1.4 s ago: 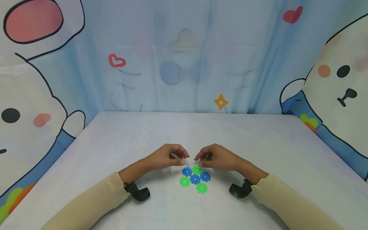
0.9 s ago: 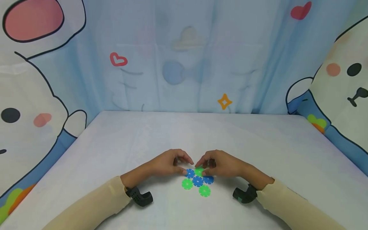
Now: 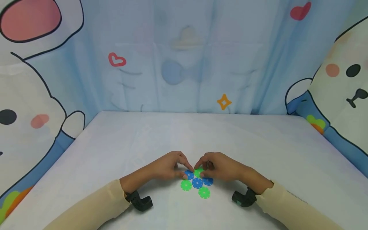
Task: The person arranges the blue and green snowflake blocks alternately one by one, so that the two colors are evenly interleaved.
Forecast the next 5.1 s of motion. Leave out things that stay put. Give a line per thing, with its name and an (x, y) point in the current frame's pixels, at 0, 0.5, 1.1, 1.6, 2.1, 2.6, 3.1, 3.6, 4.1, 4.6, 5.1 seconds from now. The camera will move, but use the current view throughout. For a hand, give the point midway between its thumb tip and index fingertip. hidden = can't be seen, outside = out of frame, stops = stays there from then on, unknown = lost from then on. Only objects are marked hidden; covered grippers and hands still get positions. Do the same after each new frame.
blue snowflake block: (189, 175) (189, 174) (189, 174) (187, 174) (185, 174) (184, 167) (183, 168) (181, 146) (177, 128) (177, 135) (178, 141)
green snowflake block: (199, 172) (198, 173) (199, 173) (201, 174) (201, 174) (203, 175) (203, 176) (198, 149) (192, 125) (192, 132) (188, 139)
left hand: (200, 173) (199, 172) (200, 173) (198, 173) (197, 172) (196, 167) (195, 168) (193, 146) (189, 129) (188, 134) (189, 139)
right hand: (208, 171) (207, 172) (209, 172) (210, 173) (210, 173) (211, 176) (212, 176) (207, 148) (200, 125) (200, 131) (198, 137)

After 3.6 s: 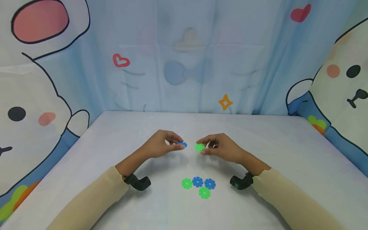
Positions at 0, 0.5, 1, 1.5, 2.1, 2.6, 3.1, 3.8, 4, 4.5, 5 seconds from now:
blue snowflake block: (182, 144) (179, 127) (179, 134) (180, 140) (179, 143) stops
green snowflake block: (200, 148) (193, 125) (193, 132) (189, 139) (189, 142) stops
left hand: (194, 145) (191, 128) (190, 133) (190, 138) (190, 142) stops
right hand: (209, 147) (202, 125) (202, 130) (199, 137) (198, 141) stops

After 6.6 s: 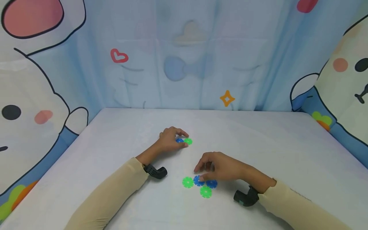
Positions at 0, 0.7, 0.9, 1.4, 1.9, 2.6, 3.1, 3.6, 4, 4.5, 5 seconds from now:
blue snowflake block: (199, 181) (198, 179) (198, 180) (199, 179) (198, 178) (197, 180) (197, 154) (195, 136) (197, 141) stops
right hand: (207, 174) (207, 179) (207, 178) (207, 177) (206, 178) (205, 179) (206, 155) (204, 136) (206, 139) stops

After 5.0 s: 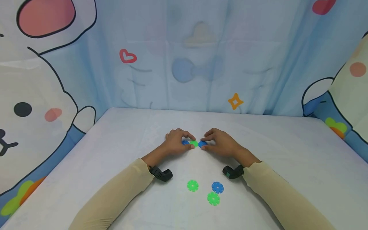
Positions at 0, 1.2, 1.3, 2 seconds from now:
right hand: (212, 143) (212, 143) (212, 143) (219, 146)

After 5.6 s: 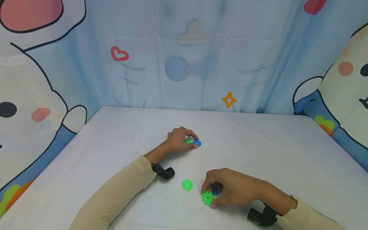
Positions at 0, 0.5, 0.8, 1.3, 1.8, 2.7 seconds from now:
green snowflake block: (208, 198) (208, 153) (207, 140) (206, 141) stops
right hand: (216, 196) (216, 152) (215, 140) (215, 140) (214, 142) (214, 142)

